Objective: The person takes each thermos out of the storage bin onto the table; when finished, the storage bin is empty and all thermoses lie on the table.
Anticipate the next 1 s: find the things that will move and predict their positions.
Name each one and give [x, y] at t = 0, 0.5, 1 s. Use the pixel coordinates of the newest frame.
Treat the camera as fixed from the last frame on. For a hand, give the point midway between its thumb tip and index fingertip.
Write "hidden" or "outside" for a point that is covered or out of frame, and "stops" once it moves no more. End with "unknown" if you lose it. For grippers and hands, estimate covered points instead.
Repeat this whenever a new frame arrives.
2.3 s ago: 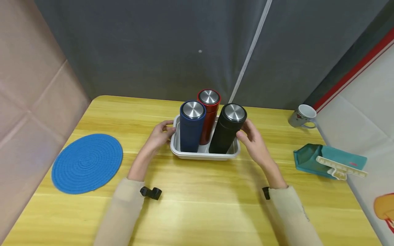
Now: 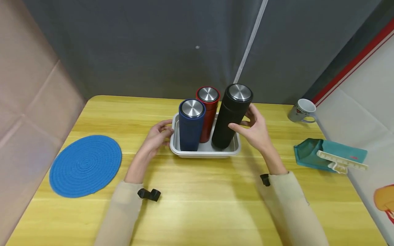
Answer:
black thermos: [231, 117] [236, 105] [250, 93]
right hand: [234, 112] [239, 102] [253, 91]

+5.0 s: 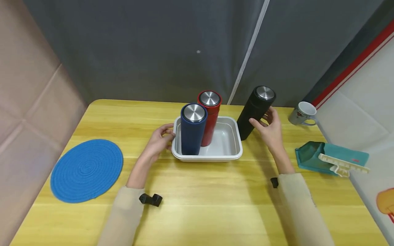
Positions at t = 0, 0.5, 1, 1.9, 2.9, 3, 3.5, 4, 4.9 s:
red thermos: [210, 119] [210, 119] [210, 119] [210, 119] [210, 119] [210, 119] [210, 119] [212, 120] [219, 117]
right hand: [259, 112] [262, 116] [260, 126] [235, 124] [211, 116] [210, 116] [211, 116] [214, 116] [223, 113]

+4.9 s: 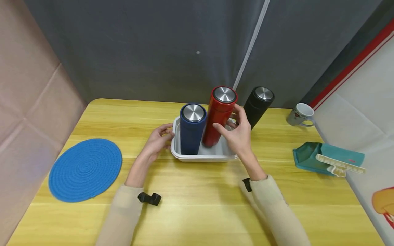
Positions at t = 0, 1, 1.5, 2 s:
red thermos: [219, 118] [231, 113] [237, 112] [253, 110]
right hand: [222, 113] [236, 110] [242, 109] [259, 106]

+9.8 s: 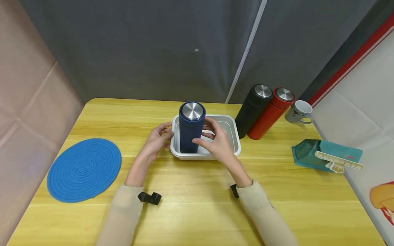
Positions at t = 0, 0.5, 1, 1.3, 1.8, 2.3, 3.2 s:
dark blue thermos: [191, 128] [191, 128] [191, 128] [190, 128] [196, 124] [207, 116] [242, 105]
right hand: [197, 129] [192, 129] [192, 130] [191, 130] [198, 124] [210, 115] [244, 105]

